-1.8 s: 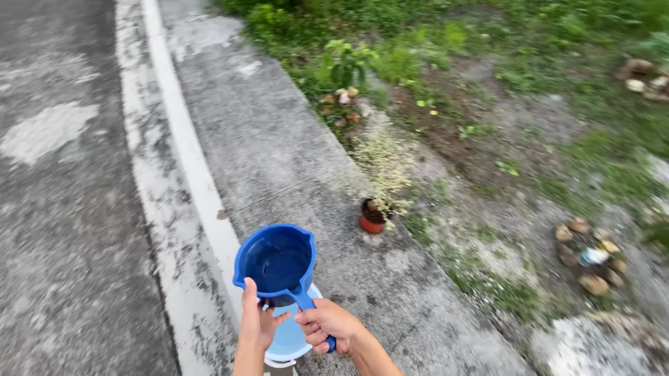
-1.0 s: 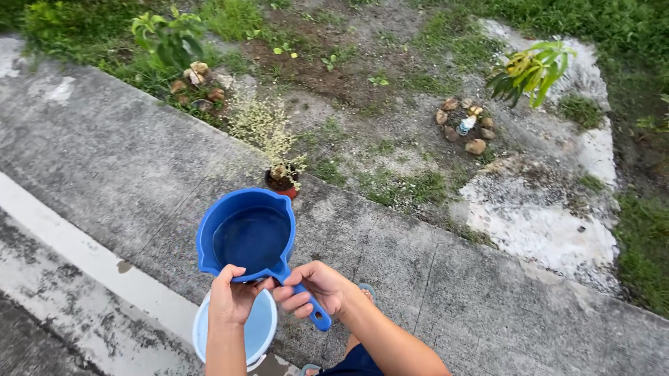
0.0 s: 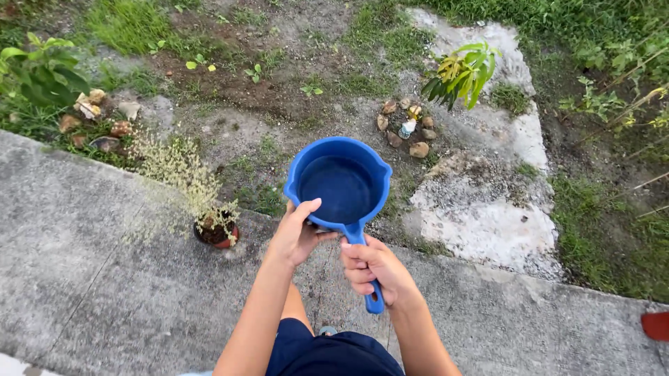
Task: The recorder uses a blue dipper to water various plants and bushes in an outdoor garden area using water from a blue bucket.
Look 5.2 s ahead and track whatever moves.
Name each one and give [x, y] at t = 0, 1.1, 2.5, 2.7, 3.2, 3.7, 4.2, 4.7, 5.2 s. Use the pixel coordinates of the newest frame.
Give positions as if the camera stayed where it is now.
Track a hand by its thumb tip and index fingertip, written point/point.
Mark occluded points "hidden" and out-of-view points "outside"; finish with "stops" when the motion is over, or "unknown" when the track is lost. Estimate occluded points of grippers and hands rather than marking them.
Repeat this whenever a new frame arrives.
blue plastic dipper: [339, 189] [339, 21] outside outside outside outside outside outside outside
left hand: [317, 201]/[314, 191] [296, 44]/[307, 39] outside outside outside outside stops
right hand: [346, 247]/[348, 246] [333, 62]/[333, 64] outside outside outside outside outside outside outside

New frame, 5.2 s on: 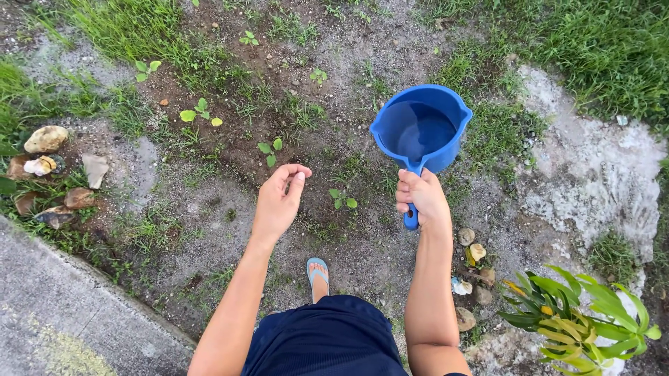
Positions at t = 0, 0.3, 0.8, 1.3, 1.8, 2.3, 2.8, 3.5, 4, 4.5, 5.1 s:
blue plastic dipper: [420, 132] [417, 125] [415, 120] [413, 117] [414, 113] [409, 128] [419, 127] [431, 126] stops
left hand: [302, 175]/[308, 173] [300, 171]/[306, 169] [300, 166]/[306, 164] [298, 165]/[304, 163] [300, 164]/[305, 162] [289, 150]/[307, 138] [291, 152]/[320, 140] [287, 155]/[317, 143] [295, 156]/[315, 145] [302, 156]/[319, 143] [297, 153]/[319, 142]
right hand: [400, 170]/[407, 175] [396, 164]/[403, 169] [396, 160]/[403, 165] [394, 158]/[401, 163] [395, 155]/[401, 160] [398, 173]/[401, 177] [407, 176]/[410, 181] [410, 172]/[415, 176] [409, 167]/[416, 172] stops

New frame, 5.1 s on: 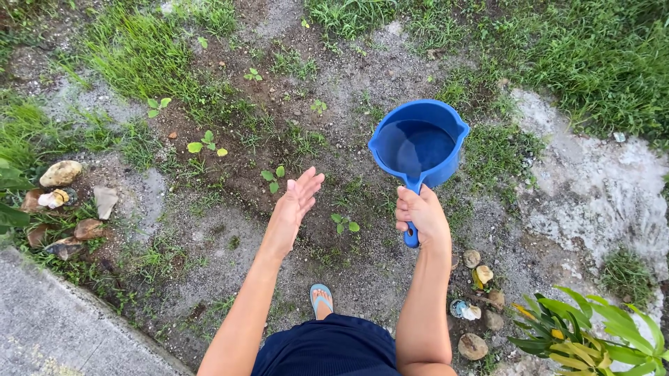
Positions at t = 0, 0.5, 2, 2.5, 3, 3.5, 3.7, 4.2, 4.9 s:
blue plastic dipper: [418, 146] [420, 144] [418, 141] [416, 141] [418, 141] [421, 140] [420, 139] [423, 136] [358, 118]
left hand: [290, 180]/[313, 168] [290, 179]/[314, 168] [286, 178]/[312, 165] [287, 178]/[312, 166] [289, 181]/[312, 169] [294, 180]/[314, 169] [293, 180]/[314, 169] [283, 184]/[304, 173] [169, 210]/[172, 190]
right hand: [399, 188]/[406, 192] [399, 186]/[406, 190] [396, 183]/[403, 188] [394, 183]/[402, 187] [396, 181]/[404, 185] [397, 181]/[405, 185] [397, 180]/[405, 184] [402, 176]/[408, 182] [353, 165]/[354, 165]

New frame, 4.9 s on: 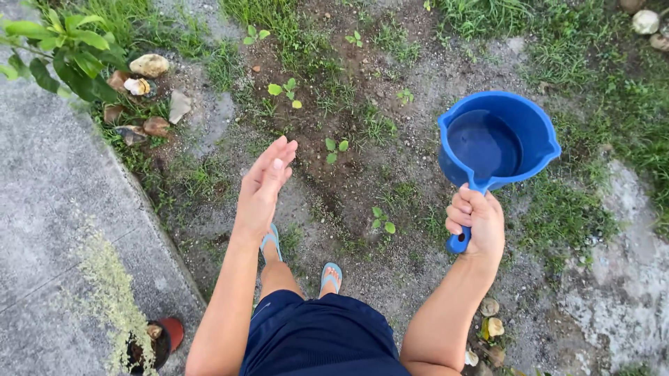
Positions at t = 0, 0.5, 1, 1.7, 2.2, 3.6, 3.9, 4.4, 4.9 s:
blue plastic dipper: [495, 144] [414, 96] [381, 73] [389, 46] [381, 44] [389, 27] [390, 25] [388, 19] [389, 13]
left hand: [278, 161]/[283, 141] [236, 111]/[239, 110] [229, 78]/[237, 76] [264, 30]/[272, 35] [267, 24]/[275, 28] [274, 23]/[283, 26] stops
right hand: [465, 188]/[466, 188] [383, 139]/[385, 143] [348, 111]/[352, 118] [355, 83]/[359, 89] [352, 78]/[358, 83] [360, 60]/[366, 65] [362, 58]/[368, 64] [361, 53]/[367, 57] [361, 49]/[367, 53]

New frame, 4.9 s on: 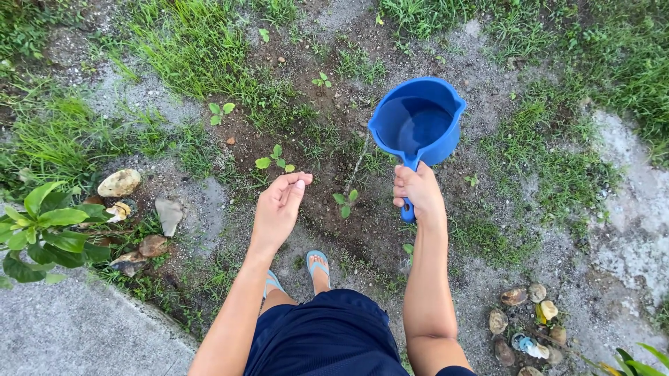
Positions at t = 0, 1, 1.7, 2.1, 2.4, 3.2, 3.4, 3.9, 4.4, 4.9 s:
blue plastic dipper: [416, 124] [409, 119] [402, 113] [376, 103] [334, 94] [266, 70] [263, 68] [260, 59] [253, 49] [246, 41]
left hand: [301, 184]/[308, 178] [298, 184]/[305, 179] [223, 169]/[231, 163] [202, 135]/[212, 129] [170, 101]/[182, 99] [131, 71]/[146, 72] [130, 69]/[145, 72] [133, 64]/[147, 66] [128, 60]/[142, 64] [123, 59]/[137, 62]
right hand: [396, 166]/[404, 169] [390, 162]/[397, 165] [385, 155]/[390, 157] [356, 145]/[362, 148] [311, 135]/[316, 138] [238, 112]/[244, 116] [235, 109]/[241, 115] [231, 101]/[238, 108] [225, 94]/[232, 100] [220, 89]/[228, 93]

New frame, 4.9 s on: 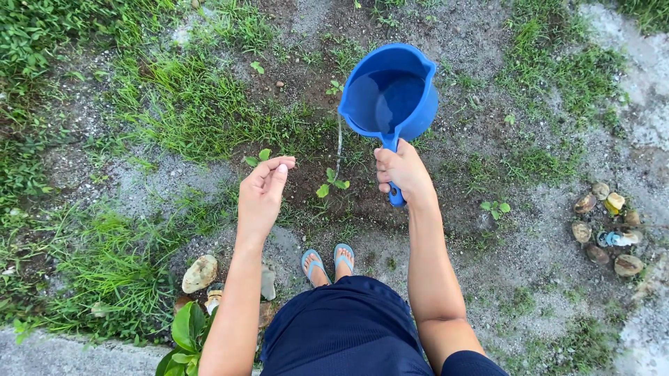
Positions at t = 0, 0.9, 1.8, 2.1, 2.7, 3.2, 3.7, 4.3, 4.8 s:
blue plastic dipper: [389, 95] [387, 92] [346, 74] [302, 56] [227, 39] [211, 35] [277, 41] [389, 94] [402, 83]
left hand: [283, 167]/[291, 162] [257, 177]/[264, 170] [208, 187]/[212, 178] [174, 154]/[181, 146] [115, 118]/[123, 112] [111, 118]/[120, 112] [161, 150]/[168, 143] [240, 225]/[244, 216] [237, 213]/[241, 203]
right hand: [375, 151]/[383, 152] [375, 147]/[384, 148] [344, 128]/[352, 129] [301, 114]/[309, 114] [233, 97]/[242, 95] [218, 92]/[225, 91] [294, 104]/[296, 103] [400, 146]/[404, 147] [411, 145]/[413, 146]

